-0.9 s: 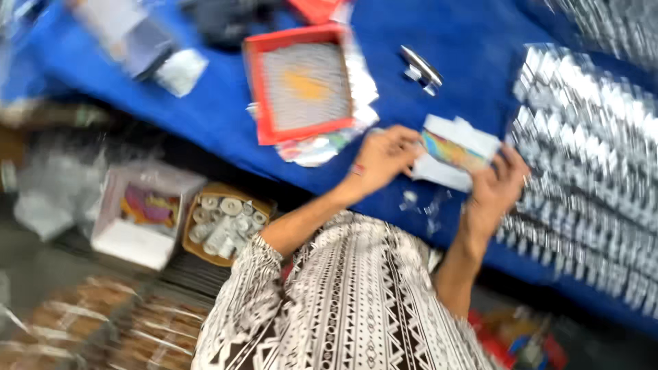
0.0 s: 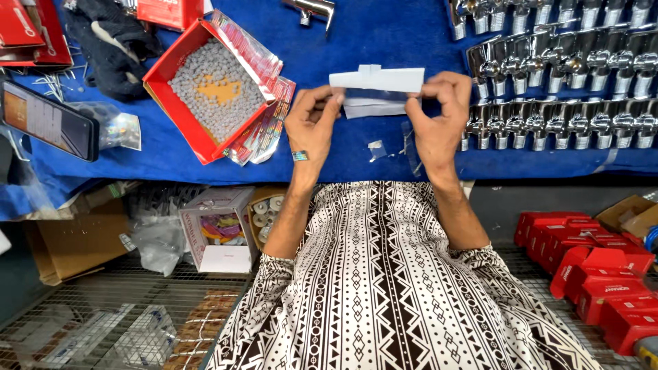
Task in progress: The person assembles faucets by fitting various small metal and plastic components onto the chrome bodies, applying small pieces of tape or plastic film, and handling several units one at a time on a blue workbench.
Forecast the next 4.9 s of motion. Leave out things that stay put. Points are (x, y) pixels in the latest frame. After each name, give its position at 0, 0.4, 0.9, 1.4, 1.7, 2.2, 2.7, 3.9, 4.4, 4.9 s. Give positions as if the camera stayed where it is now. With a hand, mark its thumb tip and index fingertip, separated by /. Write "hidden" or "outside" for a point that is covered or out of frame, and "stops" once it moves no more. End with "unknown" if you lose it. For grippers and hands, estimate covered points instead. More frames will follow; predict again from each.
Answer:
white sheet with holographic stickers: (376, 90) (386, 63) (381, 61) (383, 58) (385, 42) (389, 53) (393, 113) (366, 108) (382, 111) (385, 114)
left hand: (341, 97)/(335, 84) (345, 109)/(341, 101) (357, 115)/(367, 96) (372, 119)/(368, 89) (369, 107)/(365, 82) (387, 86)/(382, 72) (376, 125)/(377, 113) (345, 98)/(344, 85) (361, 102)/(360, 87) (363, 113)/(364, 98)
right hand: (412, 98)/(419, 93) (420, 98)/(427, 94) (417, 99)/(435, 95) (414, 105)/(419, 93) (419, 96)/(429, 80) (445, 72)/(446, 65) (429, 95)/(434, 80) (404, 90)/(414, 89) (406, 98)/(409, 77) (401, 100)/(405, 94)

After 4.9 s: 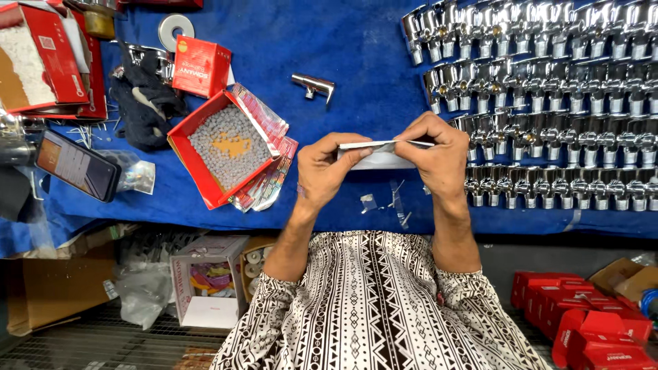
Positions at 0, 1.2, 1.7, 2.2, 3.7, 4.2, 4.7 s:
white sheet with holographic stickers: (382, 154) (375, 173) (380, 175) (388, 171) (389, 161) (402, 169) (392, 163)
left hand: (364, 152)/(365, 140) (360, 146)/(359, 143) (362, 158)/(360, 152) (371, 154)/(368, 146) (381, 139)/(379, 133) (379, 153)/(378, 149) (374, 156)/(360, 136)
right hand: (397, 143)/(400, 138) outside unknown

